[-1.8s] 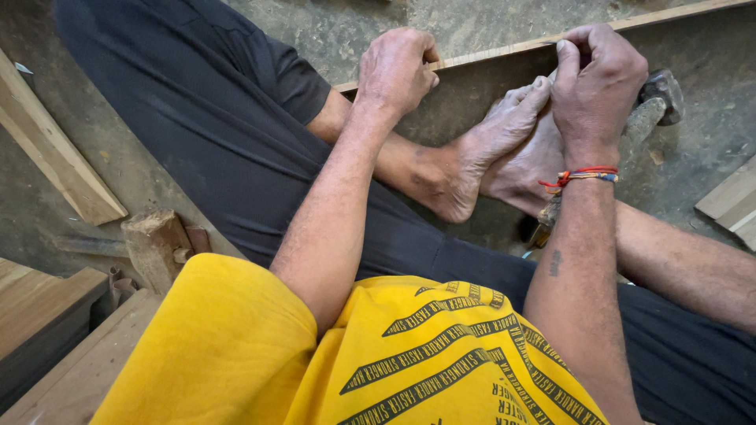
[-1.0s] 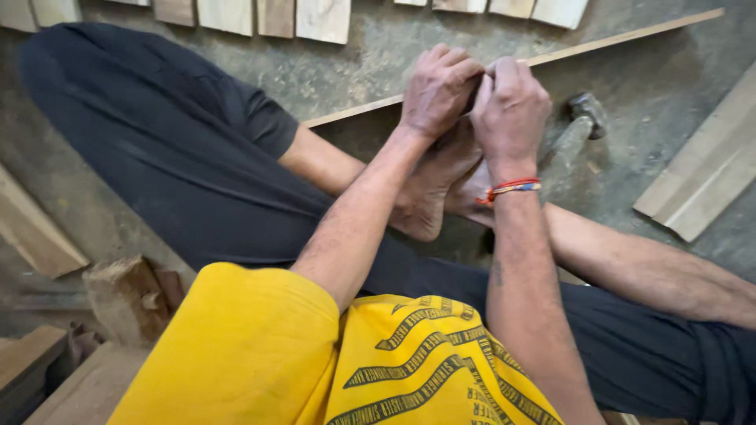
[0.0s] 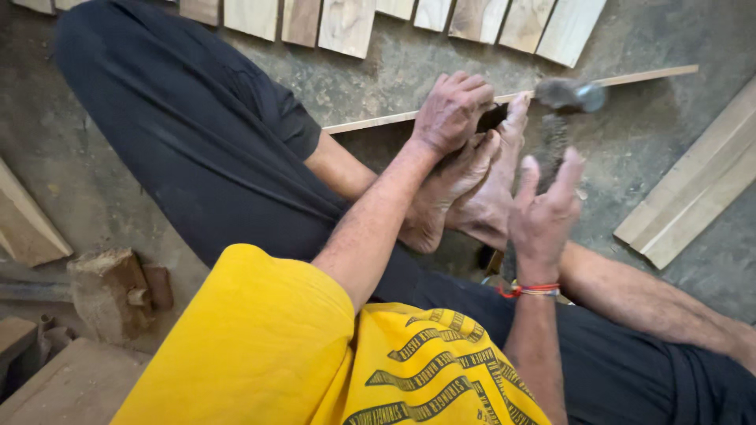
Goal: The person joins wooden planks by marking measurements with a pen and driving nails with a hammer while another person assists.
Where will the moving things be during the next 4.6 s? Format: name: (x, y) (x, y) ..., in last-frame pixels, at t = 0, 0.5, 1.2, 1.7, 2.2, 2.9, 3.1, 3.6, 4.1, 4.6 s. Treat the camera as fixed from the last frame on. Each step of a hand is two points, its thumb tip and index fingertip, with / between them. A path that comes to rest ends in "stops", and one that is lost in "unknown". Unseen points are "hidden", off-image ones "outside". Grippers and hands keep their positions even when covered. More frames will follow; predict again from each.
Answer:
long thin wooden plank: (515, 98) (505, 99) (496, 105) (519, 109) (550, 97) (558, 89) (557, 89) (553, 87) (554, 89) (562, 84)
hammer: (553, 148) (531, 149) (518, 153) (725, 219) (707, 233) (690, 248) (690, 148) (632, 119) (645, 125) (590, 177)
left hand: (490, 107)/(485, 104) (486, 105)/(484, 103) (481, 109)/(477, 106) (454, 119)/(454, 115) (536, 101)/(532, 98) (549, 93)/(547, 90) (550, 92)/(547, 89) (542, 90)/(540, 87) (542, 92)/(544, 88) (551, 88)/(552, 84)
right hand: (539, 160)/(576, 144) (508, 168)/(535, 152) (504, 174)/(531, 156) (670, 205)/(695, 200) (487, 166)/(585, 129) (591, 110)/(544, 105) (576, 96)/(542, 99) (618, 138)/(660, 113) (620, 145)/(670, 123) (604, 164)/(617, 155)

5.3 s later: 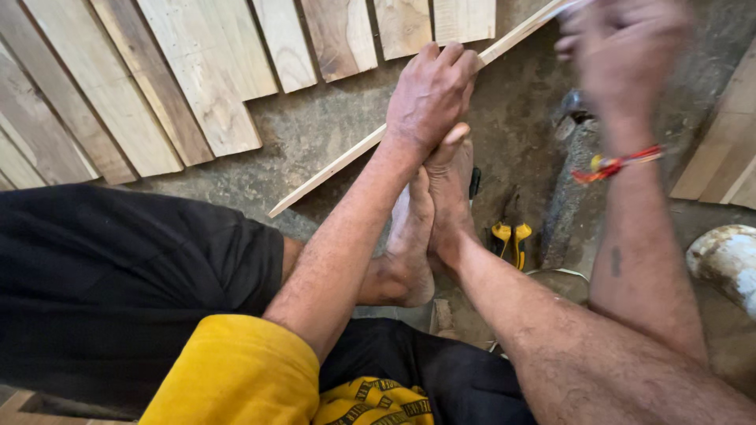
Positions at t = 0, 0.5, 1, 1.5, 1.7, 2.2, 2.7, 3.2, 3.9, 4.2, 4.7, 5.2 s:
long thin wooden plank: (482, 59) (480, 60) (490, 57) (494, 57) (493, 58) (491, 60) (492, 59) (536, 18) (522, 44) (531, 41) (527, 49) (539, 43)
yellow and black pliers: (512, 233) (512, 233) (512, 233) (512, 233) (512, 233) (512, 233) (512, 233) (512, 233) (512, 233) (507, 234) (510, 221) (533, 117)
steel nail: (567, 8) (577, 66) (578, 95) (558, 33) (551, 35) (551, 36) (544, 38) (542, 40) (540, 43) (547, 55) stops
left hand: (467, 74)/(462, 71) (469, 73)/(463, 70) (481, 70)/(464, 75) (485, 77)/(473, 70) (487, 80)/(473, 69) (486, 80)/(472, 69) (490, 79)/(475, 65) (524, 37)/(530, 23) (534, 42)/(533, 29) (542, 53)/(537, 39) (531, 66)/(524, 32) (531, 57)/(533, 37)
right hand: outside/(588, 21) (599, 63)/(598, 68) (594, 95)/(594, 96) (573, 44)/(570, 38) (567, 53)/(565, 47) (567, 47)/(565, 43) (560, 56)/(556, 51) (548, 37)/(546, 30) (560, 202)/(578, 195) (488, 247)/(532, 216) (491, 241)/(539, 212) (523, 150)/(563, 112)

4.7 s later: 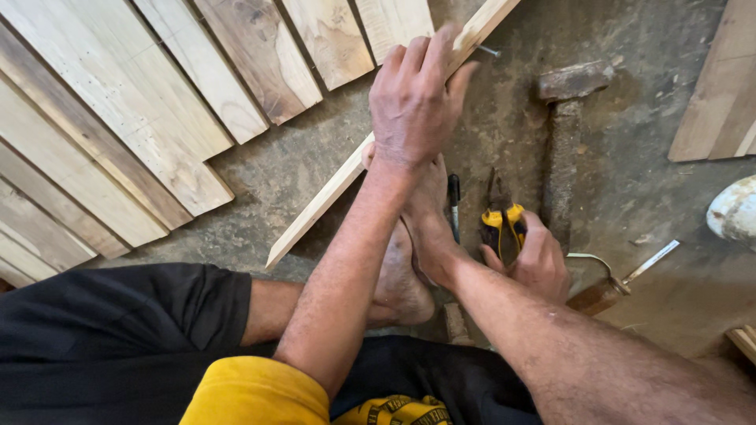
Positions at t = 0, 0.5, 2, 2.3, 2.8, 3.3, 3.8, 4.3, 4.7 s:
long thin wooden plank: (458, 50) (467, 43) (461, 37) (461, 33) (460, 41) (449, 63) (455, 65) stops
hammer: (563, 153) (563, 153) (549, 105) (541, 91) (514, 105) (589, 129) (518, 216) stops
yellow and black pliers: (502, 217) (494, 108) (477, 99) stops
steel nail: (489, 51) (489, 51) (489, 51) (489, 51) (489, 51) (489, 51) (518, 46) (547, 42) (570, 38)
left hand: (470, 66)/(450, 34) (464, 59)/(458, 39) (470, 51)/(459, 45) (470, 51)/(456, 45) (461, 59)/(452, 54) (452, 68)/(439, 50) (445, 82)/(440, 55) (440, 78)/(436, 50) (462, 80)/(444, 55)
right hand: (483, 249)/(524, 210) (488, 152)/(516, 107) (547, 133)/(583, 96) (538, 132)/(561, 74) (531, 139)/(553, 83) (591, 125)/(593, 105) (480, 66)/(493, 50) (517, 52)/(522, 53) (590, 31)/(582, 47)

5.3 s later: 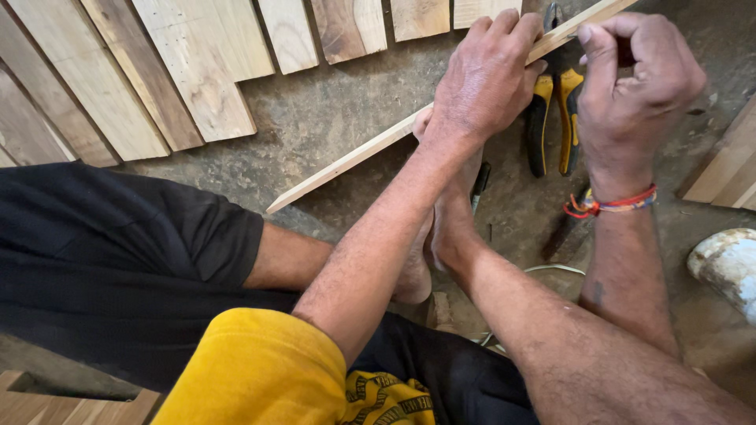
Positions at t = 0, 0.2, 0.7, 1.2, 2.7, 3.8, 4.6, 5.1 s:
long thin wooden plank: (537, 50) (546, 43) (586, 22) (578, 20) (570, 26) (557, 37) (507, 53) (480, 78)
hammer: (579, 218) (579, 218) (579, 218) (579, 218) (667, 153) (708, 184) stops
steel nail: hidden hidden hidden (579, 36) (567, 41) hidden (698, 130) (654, 109)
left hand: (540, 66)/(532, 33) (551, 60)/(550, 23) (563, 47)/(572, 24) (570, 43)/(566, 31) (564, 55)/(556, 30) (536, 59)/(529, 38) (460, 82)/(460, 84) (362, 158)/(368, 140)
right hand: (599, 41)/(601, 43) (594, 43)/(595, 47) (585, 37)/(594, 45) (598, 166)/(650, 149) (662, 150)/(660, 145) (568, 42)/(576, 47) (713, 128)/(715, 127) (679, 117)/(677, 120)

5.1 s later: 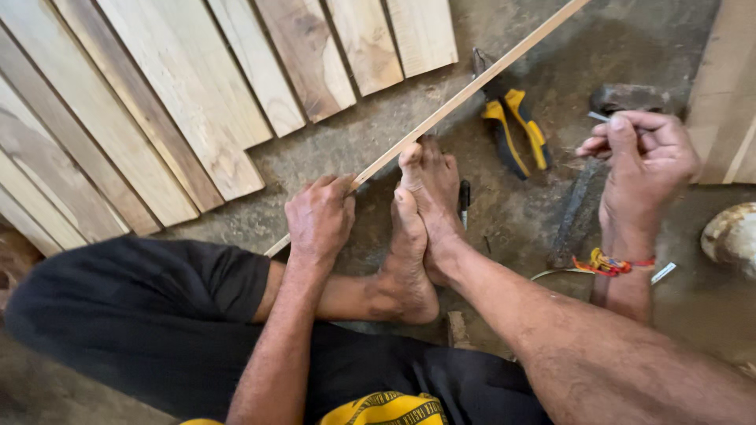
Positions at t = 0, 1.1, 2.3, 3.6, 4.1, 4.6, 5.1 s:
long thin wooden plank: (439, 114) (451, 126) (432, 129) (431, 134) (429, 136) (433, 134) (429, 129)
steel nail: (600, 117) (495, 93) (550, 96) (491, 86) (496, 92) hidden hidden
left hand: (351, 195)/(354, 179) (348, 201)/(351, 195) (354, 199)/(346, 190) (344, 204)/(347, 194) (343, 200)/(345, 189) (476, 113)/(475, 97) (478, 102)/(473, 96)
right hand: (617, 121)/(617, 124) (518, 95)/(514, 94) (566, 92)/(576, 93) (518, 97)/(516, 99) (528, 103)/(522, 104) (503, 98)/(505, 102) (487, 110)/(492, 99)

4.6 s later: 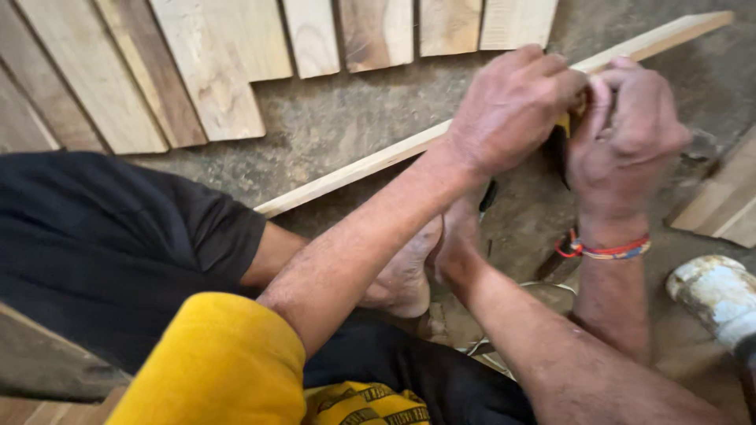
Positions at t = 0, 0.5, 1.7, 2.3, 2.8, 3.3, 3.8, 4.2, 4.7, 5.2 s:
long thin wooden plank: (502, 112) (509, 104) (498, 108) (490, 110) (496, 111) (543, 94) stops
hammer: (567, 248) (567, 248) (636, 152) (651, 161) (650, 160) (666, 206) (664, 199) (670, 197) (659, 198) (671, 192)
left hand: (562, 99)/(570, 79) (569, 87)/(568, 78) (564, 79)/(563, 73) (562, 79)/(560, 73) (568, 85)/(562, 77) (578, 81)/(581, 69) (583, 79)/(583, 69) (590, 30)/(581, 29) (587, 56)/(586, 38) (573, 71)/(584, 52)
right hand: (605, 91)/(605, 96) (585, 101)/(604, 90) (603, 179)/(670, 138) (621, 178)/(698, 144) (612, 188)/(677, 144) (650, 202)/(663, 178) (648, 192)/(668, 166) (652, 196)/(675, 167) (644, 192)/(663, 167) (654, 193)/(678, 164)

